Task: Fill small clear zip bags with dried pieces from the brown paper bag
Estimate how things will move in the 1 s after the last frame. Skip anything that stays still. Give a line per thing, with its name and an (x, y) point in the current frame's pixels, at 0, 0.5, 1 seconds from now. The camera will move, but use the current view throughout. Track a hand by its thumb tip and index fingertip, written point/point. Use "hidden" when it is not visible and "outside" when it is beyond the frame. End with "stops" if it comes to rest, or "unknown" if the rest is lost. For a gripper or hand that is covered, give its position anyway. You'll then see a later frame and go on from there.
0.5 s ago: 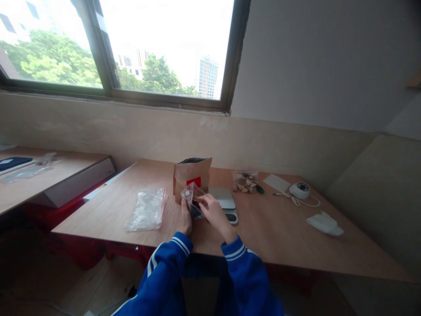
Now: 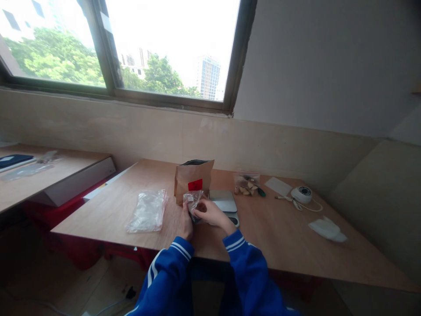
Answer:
right hand: (193, 212)/(190, 207) (194, 214)/(193, 206) (212, 171)/(212, 165)

